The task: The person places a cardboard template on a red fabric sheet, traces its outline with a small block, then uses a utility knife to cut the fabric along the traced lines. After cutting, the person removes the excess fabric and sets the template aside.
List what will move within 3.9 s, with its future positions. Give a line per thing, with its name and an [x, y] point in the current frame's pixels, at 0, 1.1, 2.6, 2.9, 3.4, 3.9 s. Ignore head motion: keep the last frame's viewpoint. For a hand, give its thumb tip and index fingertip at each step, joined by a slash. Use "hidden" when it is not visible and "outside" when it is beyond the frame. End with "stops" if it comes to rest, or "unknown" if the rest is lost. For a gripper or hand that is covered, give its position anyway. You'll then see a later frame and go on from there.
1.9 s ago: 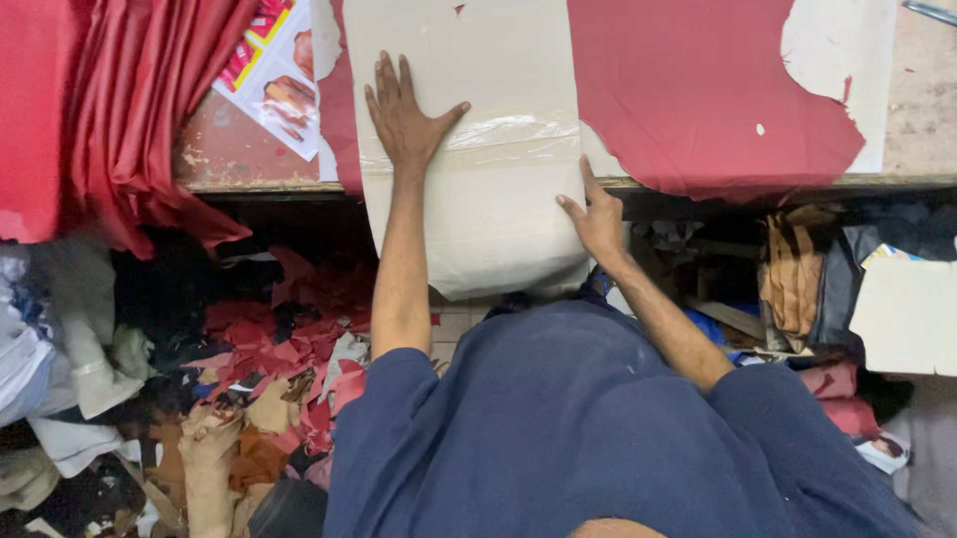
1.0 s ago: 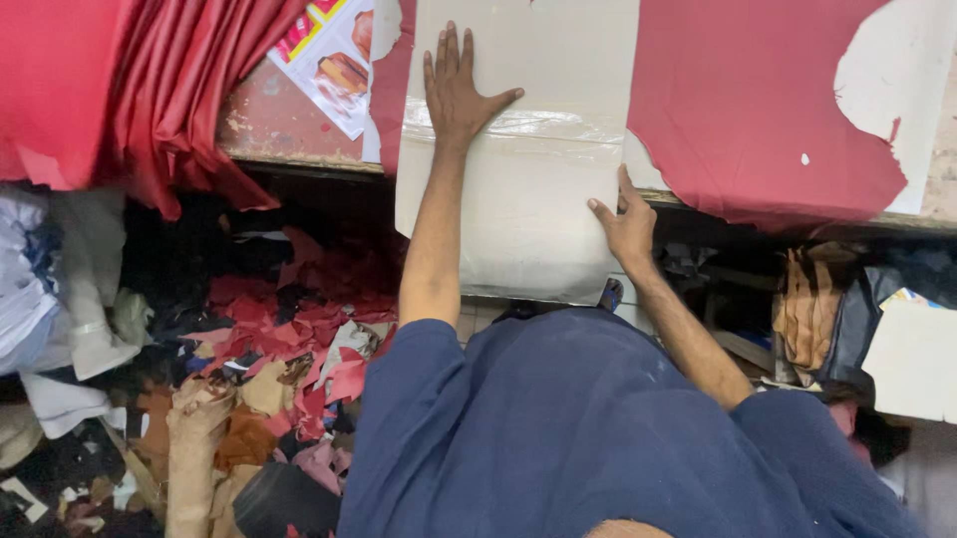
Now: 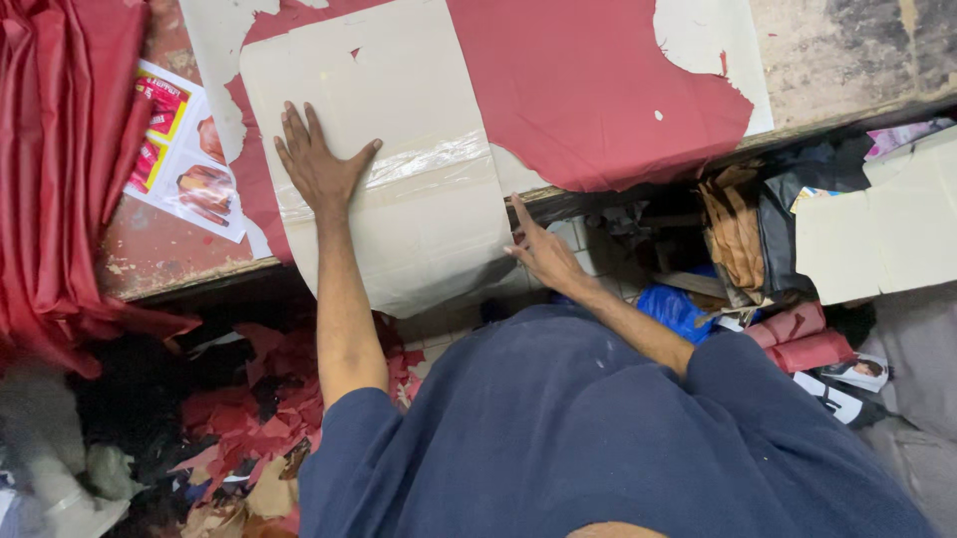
left hand: [383, 143]/[301, 100] [376, 131]/[322, 120] [368, 132]/[328, 124] stops
right hand: [507, 250]/[520, 191] [534, 183]/[504, 165] [516, 206]/[492, 159] [516, 207]/[491, 162] [506, 204]/[486, 167] [492, 196]/[480, 168]

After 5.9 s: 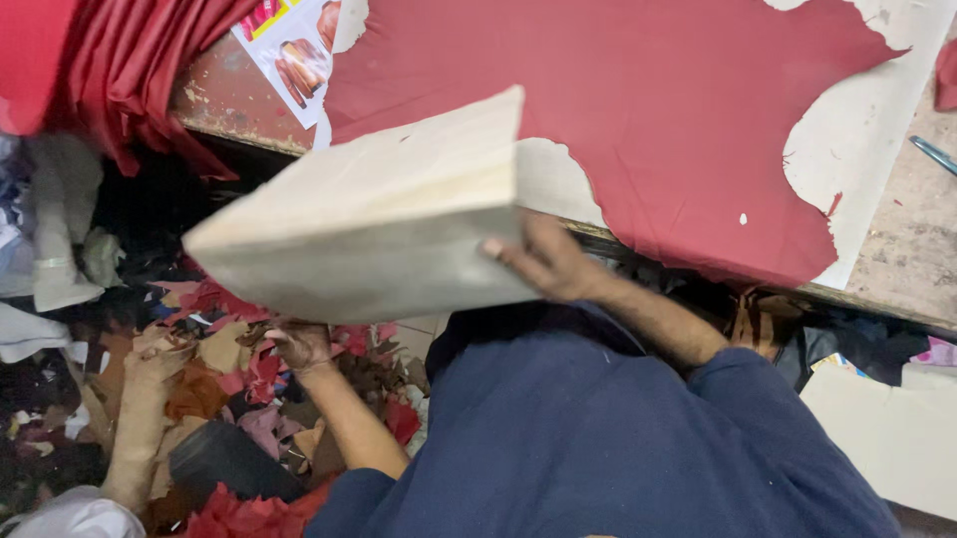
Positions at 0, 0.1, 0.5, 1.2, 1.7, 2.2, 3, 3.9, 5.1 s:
cardboard template, beige on one side with red Mousline print on the other: [374, 209] [406, 169] [639, 103] [655, 198] [656, 215] [654, 221] [493, 147] [449, 144] [457, 98]
left hand: [296, 315]/[288, 270] [312, 311]/[305, 251] [425, 201]/[419, 157] [521, 223]/[532, 237] [526, 214]/[529, 202] [540, 270]/[536, 251] [383, 183]/[357, 160] [353, 172]/[328, 151] [438, 122]/[387, 69]
right hand: [495, 254]/[490, 230] [582, 168]/[583, 145] [856, 126]/[914, 103] [635, 321]/[652, 315] [673, 297]/[662, 276] [669, 307]/[646, 284] [589, 168]/[592, 153] [540, 161]/[564, 130] [535, 163]/[555, 138]

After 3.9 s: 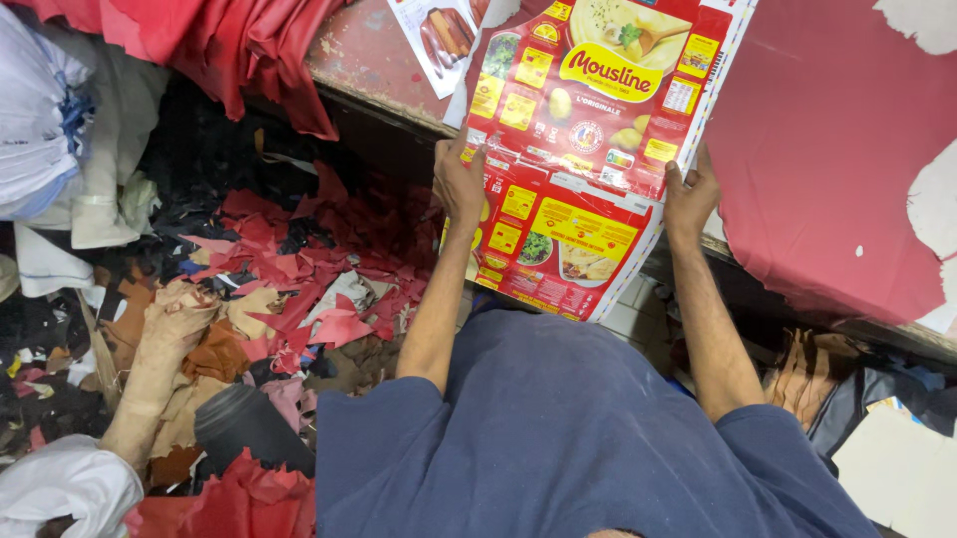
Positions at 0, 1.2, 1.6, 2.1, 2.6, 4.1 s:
cardboard template, beige on one side with red Mousline print on the other: [586, 134] [605, 90] [605, 91] [602, 87] [613, 79] [599, 89]
left hand: [485, 148]/[464, 123] [579, 111]/[538, 50] [581, 112]/[537, 49] [579, 114]/[535, 50] [575, 115]/[537, 52] [576, 108]/[529, 48]

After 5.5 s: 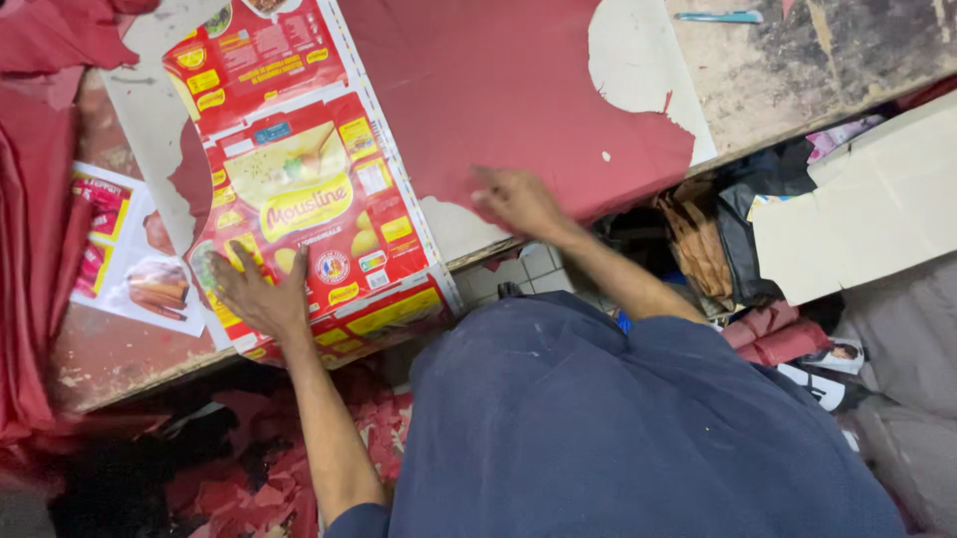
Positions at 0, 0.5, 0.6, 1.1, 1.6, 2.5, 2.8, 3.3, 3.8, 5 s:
cardboard template, beige on one side with red Mousline print on the other: [307, 179] [299, 177] [302, 185] [300, 179] [278, 175] [268, 180] [265, 184] [268, 193] [271, 194] [296, 184]
small pale yellow chalk block: hidden outside outside [401, 85] hidden hidden [187, 231] [161, 194] [131, 151] [679, 51]
left hand: [304, 251]/[232, 240] [304, 240]/[227, 244] [304, 239]/[227, 244] [302, 237]/[221, 246] [296, 239]/[227, 252] [295, 238]/[218, 248] [295, 239]/[217, 249] [293, 240]/[236, 253] [295, 240]/[216, 251] [301, 234]/[223, 244]
right hand: [483, 199]/[481, 168] outside outside [404, 88]/[416, 81] [197, 251]/[169, 255] [225, 111]/[215, 120] [199, 203]/[176, 217] [215, 281]/[198, 294] [173, 125]/[165, 131] [667, 68]/[672, 42]

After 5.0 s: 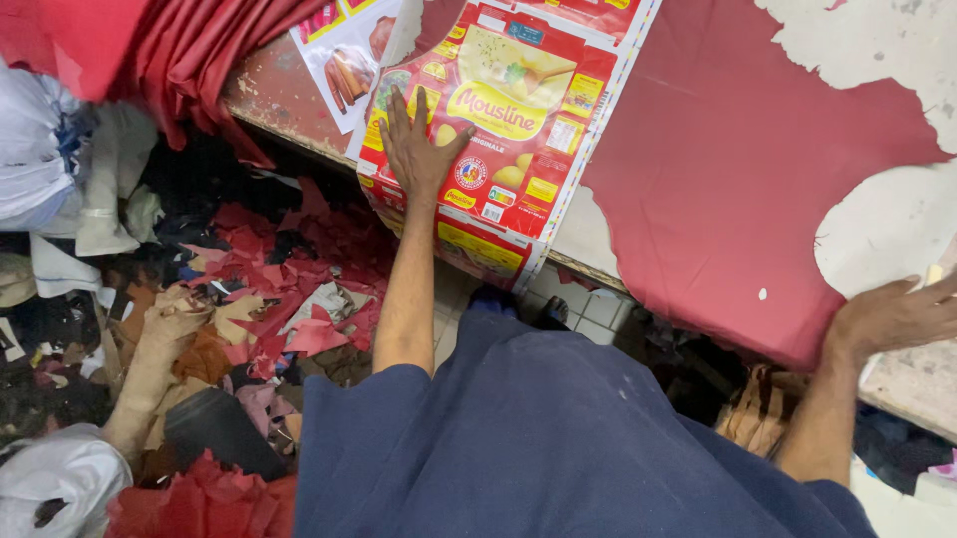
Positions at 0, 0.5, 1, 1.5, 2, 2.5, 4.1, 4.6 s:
small pale yellow chalk block: [933, 275] hidden hidden hidden hidden hidden [936, 246] [622, 63]
left hand: [475, 130]/[419, 86] [464, 119]/[383, 82] [451, 125]/[378, 93] [448, 125]/[377, 93] [448, 125]/[384, 91] stops
right hand: [904, 278]/[935, 261] [567, 207]/[588, 169] [552, 213]/[576, 168] [551, 214]/[573, 167] [550, 213]/[570, 172] [579, 199]/[591, 172] [911, 250]/[953, 210] [626, 76]/[640, 53]

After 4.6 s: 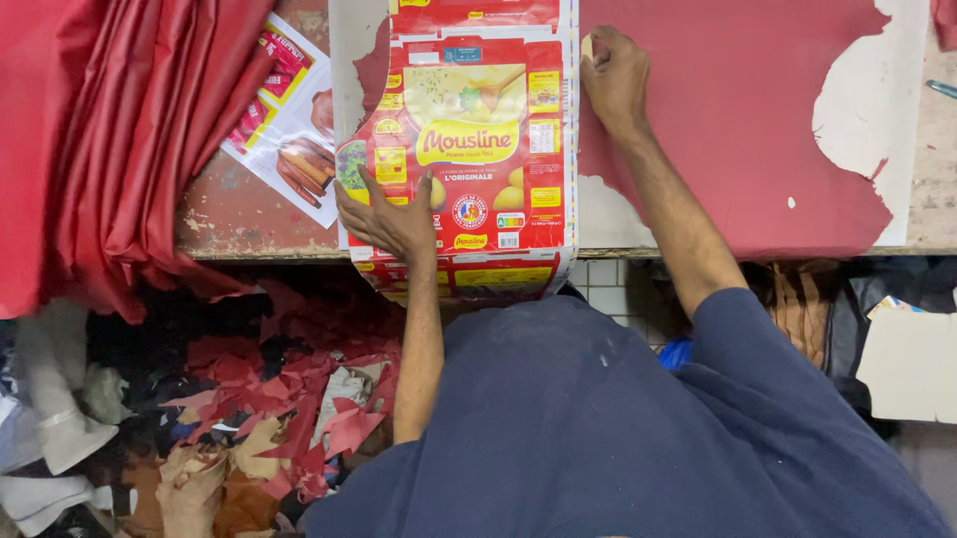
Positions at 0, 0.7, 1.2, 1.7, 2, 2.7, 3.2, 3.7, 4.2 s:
cardboard template, beige on one side with red Mousline print on the other: [470, 123] [470, 122] [468, 120] [466, 122] [464, 119] [460, 111] [474, 106] [469, 99] [465, 106]
small pale yellow chalk block: [588, 46] [581, 103] [611, 217] stops
left hand: [432, 175]/[358, 164] [431, 176]/[359, 165] [430, 176]/[359, 167] [430, 176]/[360, 167] [429, 176]/[358, 165] [386, 180]/[344, 171] stops
right hand: [586, 56]/[592, 30] [578, 100]/[587, 104] [608, 228]/[620, 203] [513, 107]/[572, 31] [514, 100]/[576, 34] [372, 138]/[371, 71] [356, 104]/[365, 21] [486, 153]/[509, 90] [547, 251]/[578, 198]

